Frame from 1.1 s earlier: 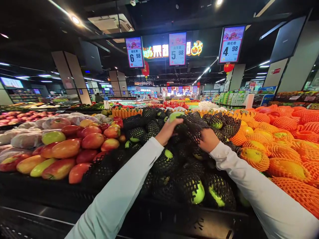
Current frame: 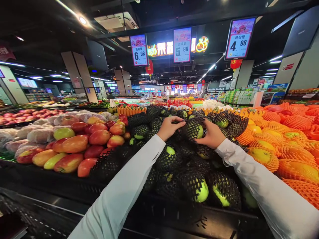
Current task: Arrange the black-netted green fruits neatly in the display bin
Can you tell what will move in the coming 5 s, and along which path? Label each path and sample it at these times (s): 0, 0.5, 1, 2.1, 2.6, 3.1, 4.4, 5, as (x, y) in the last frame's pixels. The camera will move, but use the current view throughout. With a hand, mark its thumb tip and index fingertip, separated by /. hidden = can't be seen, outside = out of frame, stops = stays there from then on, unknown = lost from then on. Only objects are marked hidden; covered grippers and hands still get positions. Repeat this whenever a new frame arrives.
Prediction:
green fruit in black foam net: (193, 129) (192, 129) (178, 121) hidden hidden hidden hidden hidden
left hand: (188, 123)/(184, 122) (195, 134)/(196, 129) (178, 129)/(172, 114) (89, 157)/(81, 147) (74, 143)/(82, 137) (124, 144)/(134, 137) (136, 155)/(143, 148) (151, 147)/(152, 138)
right hand: (192, 138)/(197, 124) (194, 138)/(194, 124) (194, 139)/(196, 133) (194, 153)/(194, 142) (185, 130)/(187, 128) (186, 137)/(191, 131) (220, 151)/(217, 154) (178, 148)/(182, 143)

